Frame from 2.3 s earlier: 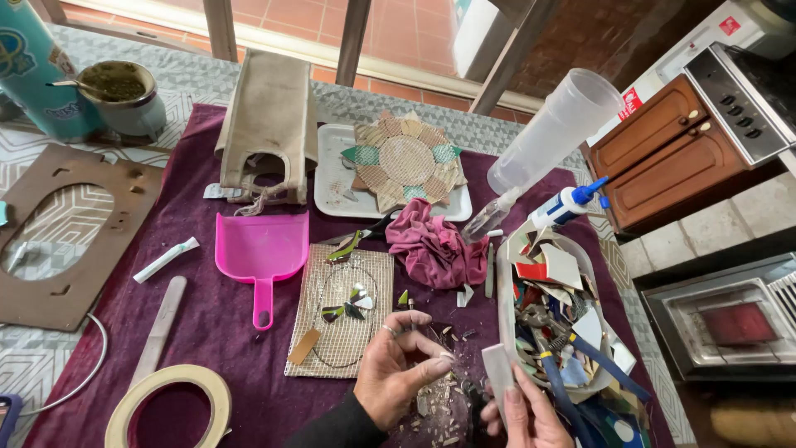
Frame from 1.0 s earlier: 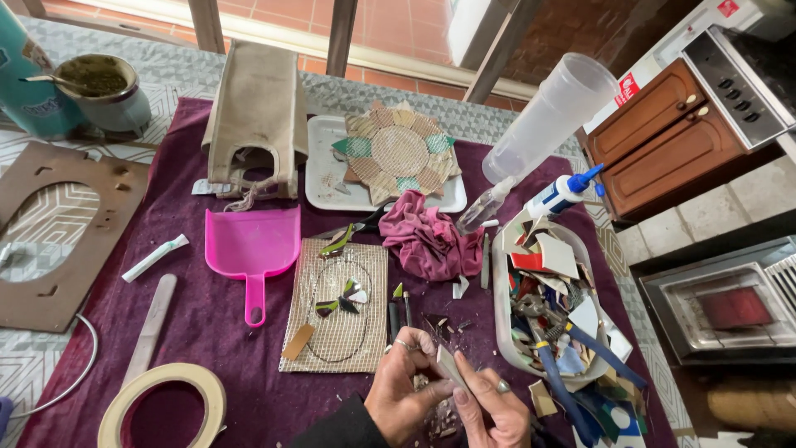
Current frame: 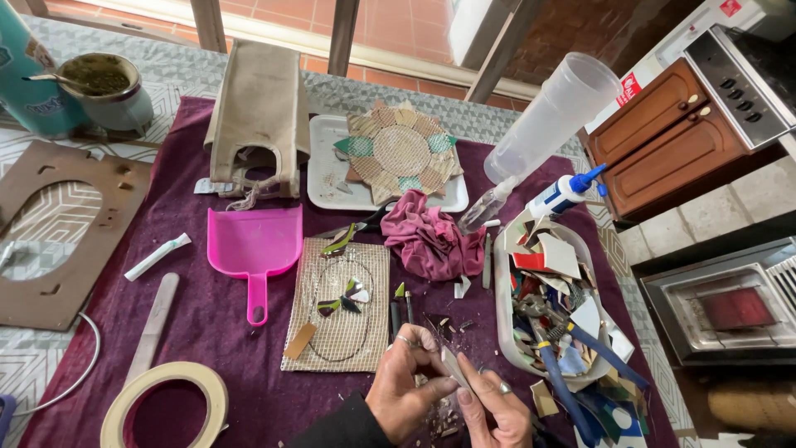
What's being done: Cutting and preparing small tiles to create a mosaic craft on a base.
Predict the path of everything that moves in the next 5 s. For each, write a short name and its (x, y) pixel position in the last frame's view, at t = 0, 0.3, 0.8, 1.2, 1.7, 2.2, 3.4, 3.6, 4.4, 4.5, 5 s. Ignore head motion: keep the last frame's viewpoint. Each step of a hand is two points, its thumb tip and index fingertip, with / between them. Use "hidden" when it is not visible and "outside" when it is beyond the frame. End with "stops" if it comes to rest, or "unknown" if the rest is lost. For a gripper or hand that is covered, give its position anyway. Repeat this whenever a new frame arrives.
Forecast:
gray rectangular sanding stone: (454, 368) (455, 369) (455, 368) (458, 375) (457, 377) (457, 382) (452, 366) (458, 383) (478, 371) (473, 370) (450, 363)
left hand: (453, 384)/(431, 350) (453, 383)/(430, 349) (452, 380)/(428, 349) (447, 380)/(420, 345) (443, 380)/(411, 343) (442, 383)/(413, 344) (441, 364)/(408, 342) (435, 352)/(404, 330) (447, 362)/(446, 354) (448, 366)/(443, 349) (444, 369)/(418, 339)
right hand: (464, 391)/(464, 360) (463, 391)/(465, 359) (464, 390)/(466, 357) (466, 395)/(467, 363) (465, 391)/(457, 366) (465, 398)/(458, 372) (465, 387)/(462, 355) (472, 396)/(462, 367) (487, 399)/(486, 371) (483, 398)/(481, 371) (459, 393)/(461, 360)

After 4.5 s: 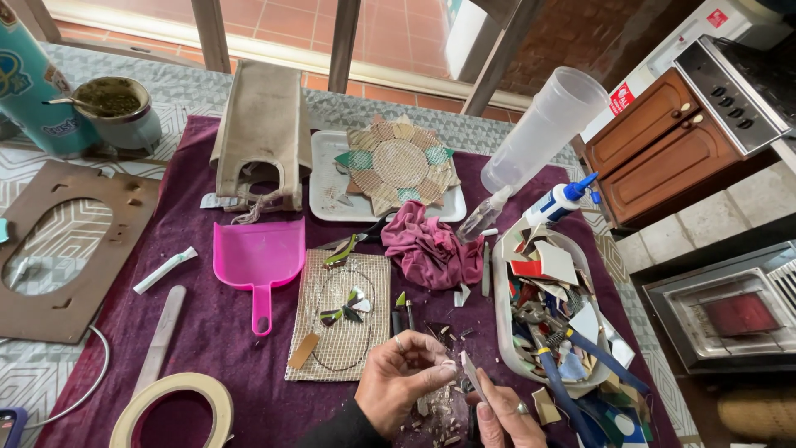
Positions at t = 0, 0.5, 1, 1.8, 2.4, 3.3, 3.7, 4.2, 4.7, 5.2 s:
gray rectangular sanding stone: (473, 376) (450, 369) (451, 365) (452, 368) (490, 379) (453, 372) (456, 379) (456, 379) (502, 381) (511, 403)
left hand: (447, 371)/(442, 354) (443, 373)/(418, 344) (448, 380)/(424, 349) (447, 378)/(423, 344) (443, 366)/(445, 358) (446, 380)/(425, 350) (442, 373)/(420, 345) (440, 371)/(417, 345) (434, 364)/(419, 332) (448, 379)/(449, 368)
right hand: (483, 404)/(480, 376) (459, 398)/(460, 366) (462, 394)/(463, 362) (462, 397)/(464, 366) (498, 406)/(500, 376) (466, 399)/(465, 368) (469, 406)/(468, 377) (468, 406)/(468, 377) (508, 413)/(509, 373) (500, 391)/(503, 377)

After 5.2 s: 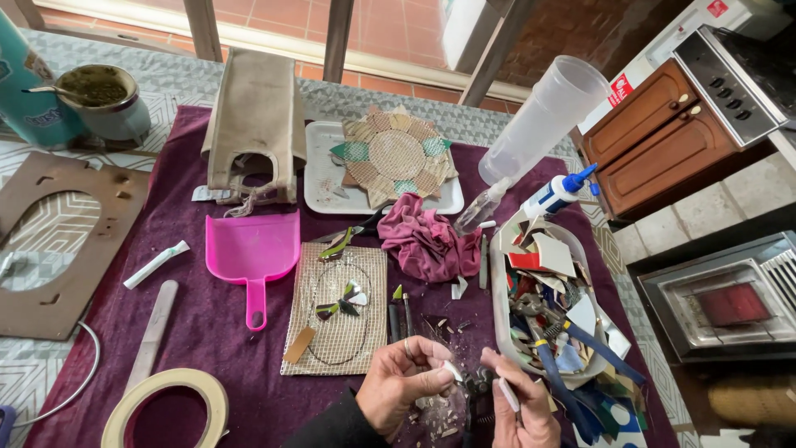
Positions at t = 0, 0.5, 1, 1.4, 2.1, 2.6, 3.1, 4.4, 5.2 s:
gray rectangular sanding stone: (509, 395) (472, 393) (473, 407) (472, 394) (490, 382) (468, 392) (472, 393) (509, 375) (477, 371)
small white tile piece: (453, 371) (456, 381) (459, 385) (457, 377) (454, 374) (453, 380) (458, 382) (456, 375) (462, 385)
left hand: (447, 372)/(447, 360) (454, 386)/(451, 373) (454, 388)/(453, 377) (452, 391)/(451, 379) (446, 375)/(443, 368) (450, 385)/(443, 374) (454, 387)/(448, 376) (451, 370)/(443, 375) (456, 387)/(450, 373)
right hand: (498, 383)/(501, 369) (471, 378)/(469, 367) (474, 393)/(477, 380) (471, 397)/(476, 378) (486, 372)/(484, 361) (477, 379)/(467, 365) (473, 381)/(472, 365) (469, 372)/(468, 368) (472, 383)/(473, 362)

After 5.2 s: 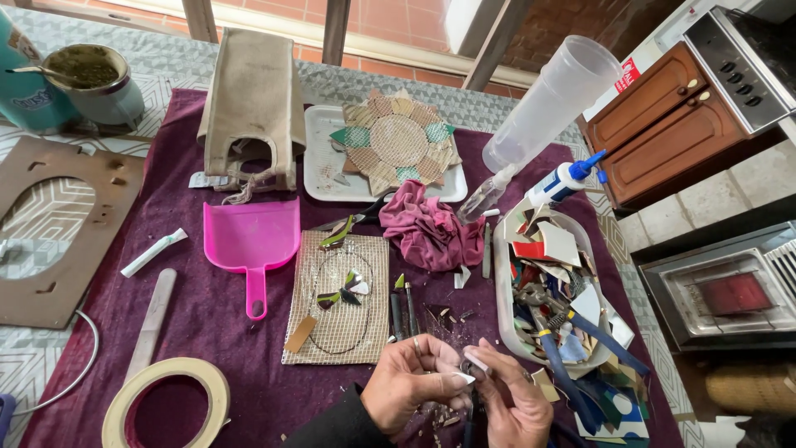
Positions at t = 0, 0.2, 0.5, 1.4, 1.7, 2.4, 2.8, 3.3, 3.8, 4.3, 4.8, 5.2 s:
gray rectangular sanding stone: (479, 363) (469, 375) (464, 373) (459, 368) (461, 368) (470, 369) (474, 349) (411, 311) (392, 287) (383, 282) stops
small white tile piece: (464, 377) (454, 375) (450, 371) (448, 368) (457, 375) (457, 372) (396, 355) (339, 323) (331, 305) (323, 296) (320, 286) (323, 289)
left hand: (458, 379)/(452, 365) (451, 380)/(435, 351) (451, 378)/(429, 349) (451, 375)/(423, 343) (452, 379)/(424, 347) (454, 376)/(429, 346) (389, 361)/(387, 351) (342, 324)/(329, 322) (338, 315)/(322, 316) (324, 310)/(318, 309) (317, 296)/(303, 273) (309, 297)/(300, 268)
right hand: (474, 374)/(475, 354) (466, 380)/(465, 361) (458, 383)/(461, 361) (463, 378)/(460, 355) (469, 379)/(465, 356) (471, 378)/(469, 356) (470, 360)/(470, 344) (399, 328)/(404, 315) (368, 298)/(379, 289) (358, 291)/(368, 278) stops

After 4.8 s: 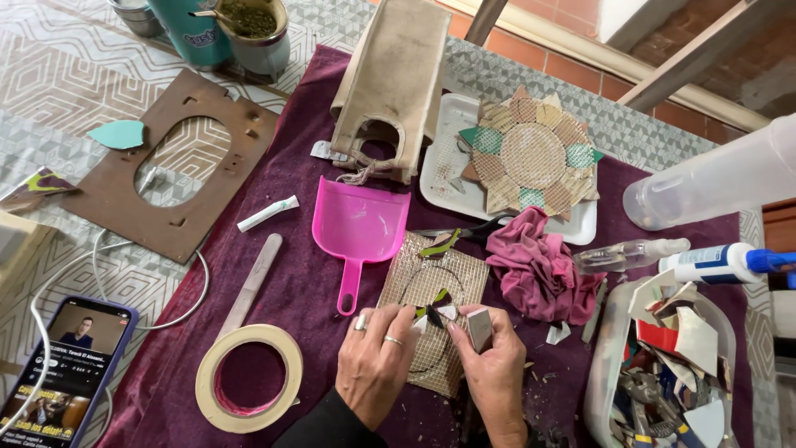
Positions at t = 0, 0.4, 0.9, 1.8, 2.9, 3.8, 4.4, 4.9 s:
gray rectangular sanding stone: (480, 329) (478, 329) (474, 327) (472, 326) (473, 328) (473, 327) (564, 390) (541, 412)
small white tile piece: (449, 312) (448, 311) (447, 311) (447, 311) (446, 312) (446, 311) (508, 352) (555, 373)
left hand: (414, 330)/(408, 306) (404, 323)/(405, 293) (399, 327)/(411, 293) (402, 327)/(408, 291) (408, 340)/(405, 292) (413, 363)/(403, 299) (507, 358)/(517, 354) (576, 388)/(572, 383)
right hand: (451, 325)/(467, 315) (449, 324)/(465, 313) (449, 321)/(464, 312) (448, 321)/(462, 313) (449, 321)/(460, 314) (450, 323)/(461, 316) (535, 395)/(570, 410) outside/(589, 444)

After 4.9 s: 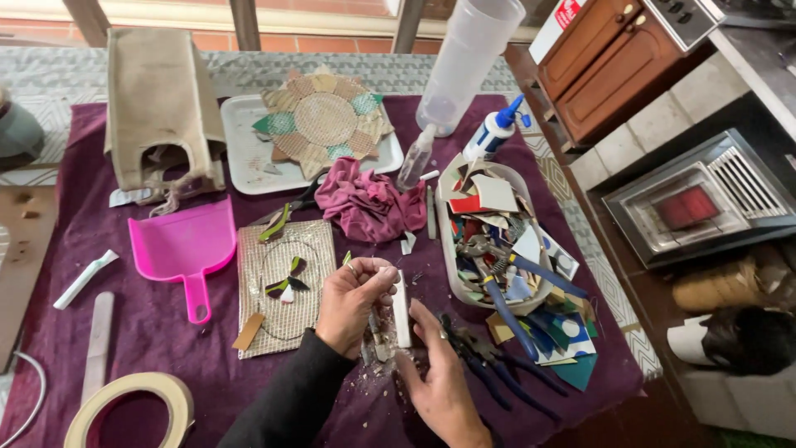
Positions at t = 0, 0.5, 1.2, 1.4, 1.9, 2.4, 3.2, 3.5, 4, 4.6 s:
gray rectangular sanding stone: (400, 311) (392, 325) stops
small white tile piece: (394, 276) (388, 294) (382, 293) (381, 294) (380, 296) (379, 297) (376, 298) (373, 298) (376, 298) (378, 292)
blue and yellow handled tile nippers: (499, 268) (499, 268) (495, 312) (472, 327) (461, 327) (457, 328) (461, 330) (462, 330) (466, 332) (459, 332)
left hand: (390, 272)/(389, 271) (376, 284)/(386, 281) (373, 287)/(374, 280) (374, 287)/(375, 280) (372, 291)/(374, 282) (373, 293)/(374, 284) (371, 292)/(373, 287) (369, 292)/(372, 288) (371, 291)/(373, 284) (369, 287)/(368, 282)
right hand: (397, 355)/(413, 303) (492, 329)/(532, 248) (501, 333)/(514, 315) (483, 350)/(486, 329) (462, 345)/(477, 321) (462, 351)/(470, 329) (478, 360)/(474, 328) (480, 361)/(473, 332) (480, 361)/(478, 337) (465, 360)/(469, 328)

